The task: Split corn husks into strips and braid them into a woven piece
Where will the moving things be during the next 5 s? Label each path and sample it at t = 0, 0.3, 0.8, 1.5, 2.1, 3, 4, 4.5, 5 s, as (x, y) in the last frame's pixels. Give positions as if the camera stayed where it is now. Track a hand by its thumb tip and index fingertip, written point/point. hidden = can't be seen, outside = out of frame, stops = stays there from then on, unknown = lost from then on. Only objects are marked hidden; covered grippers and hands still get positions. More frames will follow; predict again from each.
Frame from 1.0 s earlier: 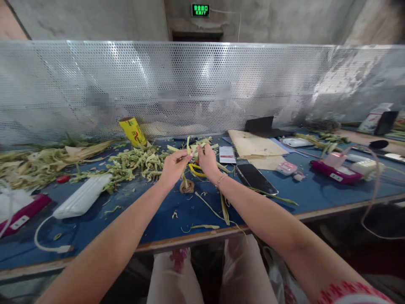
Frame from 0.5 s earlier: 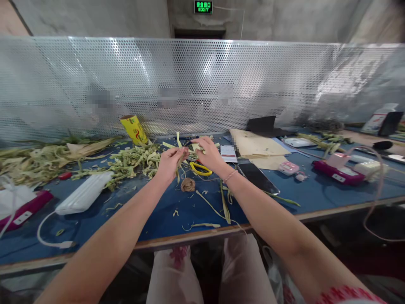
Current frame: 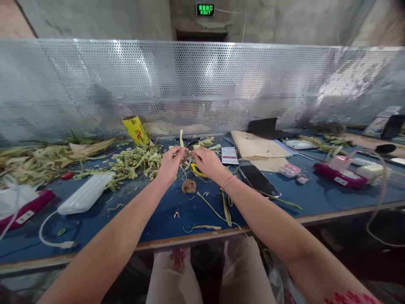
left hand: (186, 148)/(188, 151) (189, 149)/(190, 150) (185, 147)/(183, 153) (186, 154)/(181, 162) (192, 157)/(184, 164) (186, 151)/(181, 160) (191, 155)/(185, 168) (195, 156)/(188, 166) (191, 157)/(190, 161)
right hand: (193, 154)/(192, 159) (192, 153)/(190, 157) (191, 154)/(187, 154) (193, 152)/(187, 153) (191, 152)/(190, 149) (191, 152)/(194, 154) (193, 158)/(186, 154) stops

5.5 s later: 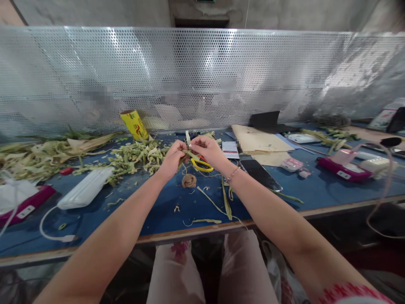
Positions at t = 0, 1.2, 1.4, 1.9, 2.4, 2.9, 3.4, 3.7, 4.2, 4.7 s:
left hand: (184, 156)/(185, 151) (192, 148)/(188, 147) (192, 149)/(186, 146) (192, 149)/(190, 150) (192, 148)/(189, 150) (196, 152)/(194, 155) (198, 154)/(193, 156) (188, 142)/(185, 152) (177, 138)/(173, 153) (182, 139)/(176, 151)
right hand: (189, 147)/(191, 147) (194, 142)/(194, 138) (193, 143)/(192, 140) (193, 147)/(190, 145) (197, 137)/(195, 143) (196, 138)/(197, 144) (199, 138)/(198, 144) (189, 145)/(188, 149) (187, 145)/(187, 149) (196, 137)/(194, 142)

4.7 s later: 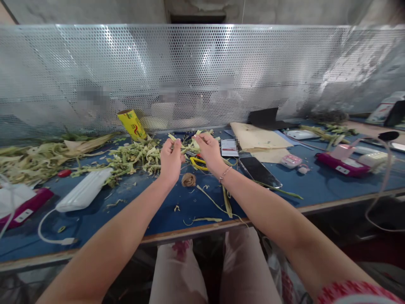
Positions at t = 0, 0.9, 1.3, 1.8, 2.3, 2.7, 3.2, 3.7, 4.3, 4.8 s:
left hand: (180, 138)/(174, 150) (168, 134)/(164, 147) (173, 135)/(169, 147) (176, 139)/(173, 140) (180, 140)/(178, 138) (181, 139)/(180, 140) (186, 144)/(183, 146) (188, 147)/(183, 150) (187, 150)/(185, 153) (189, 152)/(184, 157)
right hand: (194, 136)/(192, 141) (184, 142)/(183, 146) (194, 133)/(195, 138) (193, 138)/(198, 141) (189, 143)/(195, 145) (187, 145)/(193, 150) (189, 150)/(191, 149) (188, 150)/(186, 151) (187, 147)/(193, 152) (188, 146)/(192, 149)

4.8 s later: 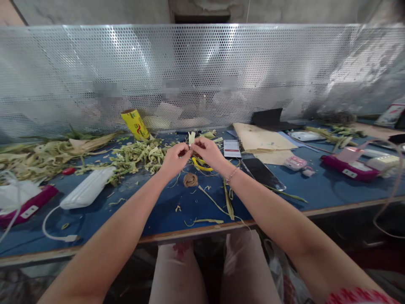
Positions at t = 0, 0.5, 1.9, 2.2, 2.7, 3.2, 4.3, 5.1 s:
pale green corn husk strips braid: (191, 144) (187, 146) (192, 148) (192, 148) (188, 155) (187, 156) (190, 151) (190, 150)
left hand: (191, 152)/(187, 157) (185, 144)/(181, 150) (192, 149)/(189, 158) (196, 151)/(191, 159) (190, 149)/(191, 153) (190, 151)/(190, 154) (186, 153)/(185, 148) (188, 147)/(187, 148)

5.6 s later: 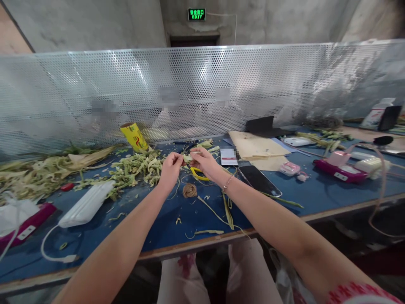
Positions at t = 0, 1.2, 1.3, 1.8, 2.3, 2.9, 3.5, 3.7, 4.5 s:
pale green corn husk strips braid: (187, 159) (180, 162) (181, 162) (182, 162) (183, 163) (182, 164) (180, 159) (183, 158) (190, 166)
left hand: (182, 157)/(182, 161) (178, 157)/(178, 160) (178, 157)/(178, 159) (173, 153)/(174, 158) (178, 156)/(176, 165) (176, 157)/(174, 165) (175, 149)/(173, 158) (178, 151)/(177, 160) (188, 164)/(185, 173)
right hand: (189, 154)/(192, 154) (181, 163)/(183, 170) (182, 162)/(185, 168) (186, 158)/(189, 165) (185, 159)/(187, 166) (184, 160)/(187, 167) (183, 157)/(187, 163) (188, 157)/(189, 162) (193, 170)/(197, 174)

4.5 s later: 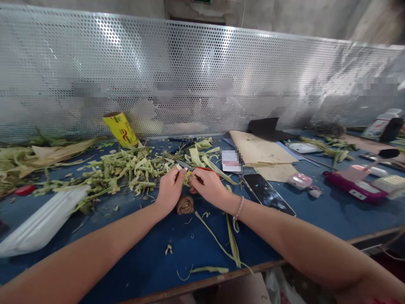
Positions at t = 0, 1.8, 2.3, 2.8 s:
right hand: (191, 178)/(196, 184) (190, 167)/(195, 174) (186, 173)/(187, 178) (185, 173)/(187, 180)

